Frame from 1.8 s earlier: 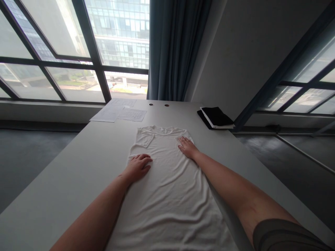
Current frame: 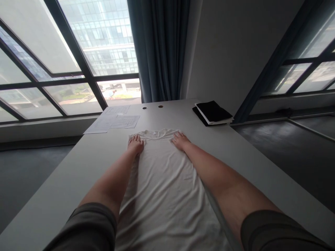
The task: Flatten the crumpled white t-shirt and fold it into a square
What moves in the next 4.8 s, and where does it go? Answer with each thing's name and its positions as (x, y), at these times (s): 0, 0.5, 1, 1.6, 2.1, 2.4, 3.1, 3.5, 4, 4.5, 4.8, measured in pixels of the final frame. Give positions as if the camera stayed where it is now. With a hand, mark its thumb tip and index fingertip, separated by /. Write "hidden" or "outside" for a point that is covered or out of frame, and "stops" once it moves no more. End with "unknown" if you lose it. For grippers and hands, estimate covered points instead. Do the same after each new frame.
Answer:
white t-shirt: (161, 183) (161, 180) (160, 185) (162, 193) (160, 193) (157, 194) (149, 186) (150, 188) (164, 186) (166, 184) (166, 183)
left hand: (143, 140)/(139, 136) (143, 138)/(138, 133) (139, 215)/(141, 194) (126, 236)/(127, 212) (101, 245)/(104, 227) (100, 248)/(100, 250) outside outside outside (144, 234)/(149, 213) outside/(148, 242)
right hand: (171, 139)/(174, 133) (169, 137)/(170, 129) (180, 211)/(174, 190) (194, 214)/(188, 195) (182, 194)/(179, 182) (139, 155)/(141, 153) (127, 139)/(127, 138) (130, 133)/(130, 134) (149, 132)/(149, 133) (150, 138)/(152, 135) (152, 137)/(153, 134)

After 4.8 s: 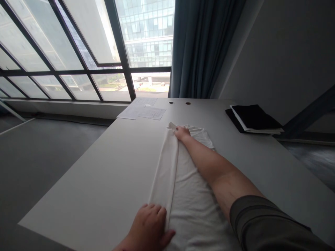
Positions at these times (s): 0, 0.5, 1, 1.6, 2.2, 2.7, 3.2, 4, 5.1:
white t-shirt: (186, 178) (182, 178) (183, 178) (181, 173) (179, 168) (188, 178) (189, 173) (183, 176) (174, 172)
left hand: (169, 234)/(164, 223) (142, 215)/(144, 222) (155, 225)/(157, 229) (161, 207)/(162, 185) (156, 229)/(163, 203) (149, 224)/(159, 209) outside outside (164, 233)/(170, 226)
right hand: (176, 132)/(177, 129) (169, 127)/(166, 123) (173, 130)/(173, 126) (163, 130)/(166, 125) (166, 125)/(166, 120) (213, 137)/(208, 135) (206, 136)/(202, 133) (198, 123)/(197, 127) (184, 129)/(185, 124)

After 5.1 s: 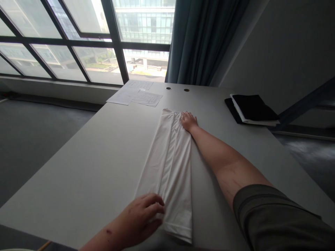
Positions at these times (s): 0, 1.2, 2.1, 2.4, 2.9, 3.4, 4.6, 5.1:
white t-shirt: (171, 162) (173, 160) (175, 170) (173, 172) (177, 182) (181, 176) (178, 161) (177, 175)
left hand: (159, 222)/(165, 216) (165, 155)/(167, 144) (141, 211)/(146, 210) (136, 207)/(150, 203) (140, 220)/(154, 217) (156, 181)/(156, 184) (166, 182)/(170, 168) (164, 200)/(169, 184)
right hand: (182, 117)/(183, 112) (182, 181)/(177, 166) (194, 228)/(179, 221) (193, 226)/(177, 213) (195, 239)/(188, 232) (196, 186)/(196, 190) (177, 176)/(176, 162) (179, 200)/(177, 180)

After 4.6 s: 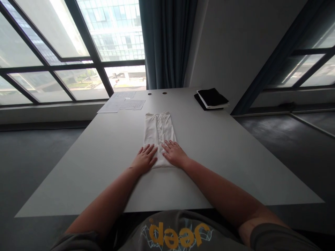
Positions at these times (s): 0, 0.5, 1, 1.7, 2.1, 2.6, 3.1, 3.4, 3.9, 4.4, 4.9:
white t-shirt: (160, 140) (161, 149) (164, 154) (163, 151) (164, 153) (164, 156) (164, 156) (165, 158) (165, 156) stops
left hand: (156, 159)/(158, 149) (156, 170)/(158, 159) (150, 125)/(150, 122) (146, 117)/(147, 115) (146, 134)/(145, 132) (144, 144)/(149, 145) (150, 135)/(152, 136) (163, 138)/(163, 131) (144, 140)/(143, 138) (148, 143)/(148, 141) (146, 143)/(147, 142)
right hand: (163, 153)/(162, 145) (167, 167)/(164, 156) (169, 124)/(169, 121) (171, 116)/(169, 114) (174, 130)/(173, 129) (178, 139)/(175, 140) (178, 134)/(172, 132) (167, 135)/(167, 129) (169, 134)/(167, 129) (163, 145)/(164, 144) (169, 136)/(170, 139)

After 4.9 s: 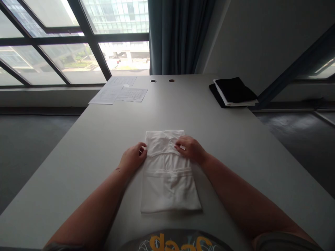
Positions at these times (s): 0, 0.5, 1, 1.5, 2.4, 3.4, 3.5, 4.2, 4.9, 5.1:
left hand: (145, 151)/(146, 149) (147, 149)/(149, 142) (147, 150)/(149, 143) (151, 141)/(151, 142) (142, 134)/(144, 132) (168, 150)/(169, 137) (168, 149)/(169, 137) (156, 141)/(155, 133) (156, 140)/(155, 130) (153, 143)/(152, 132)
right hand: (176, 146)/(177, 148) (186, 153)/(186, 153) (186, 153)/(186, 154) (184, 141)/(182, 142) (182, 135)/(182, 128) (182, 137)/(180, 131) (182, 137)/(180, 131) (182, 138)/(179, 131) (182, 137)/(180, 130) (184, 140)/(181, 132)

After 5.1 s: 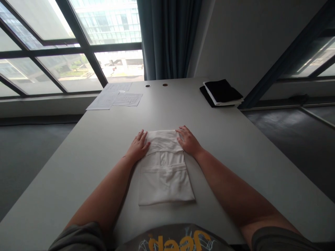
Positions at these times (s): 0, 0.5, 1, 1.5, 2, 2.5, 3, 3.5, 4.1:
white t-shirt: (164, 166) (164, 166) (163, 165) (164, 165) (164, 159) (163, 148) stops
left hand: (149, 143)/(148, 133) (148, 204)/(153, 190) (139, 187)/(150, 181) (146, 186)/(148, 180) (140, 175)/(145, 171) (141, 135)/(144, 143) (143, 133)/(143, 134) (160, 141)/(158, 133) (152, 141)/(152, 133)
right hand: (178, 138)/(175, 132) (185, 204)/(174, 191) (186, 183)/(178, 185) (189, 179)/(183, 179) (191, 170)/(191, 175) (178, 131)/(178, 138) (178, 134)/(180, 132) (163, 145)/(164, 135) (169, 141)/(171, 133)

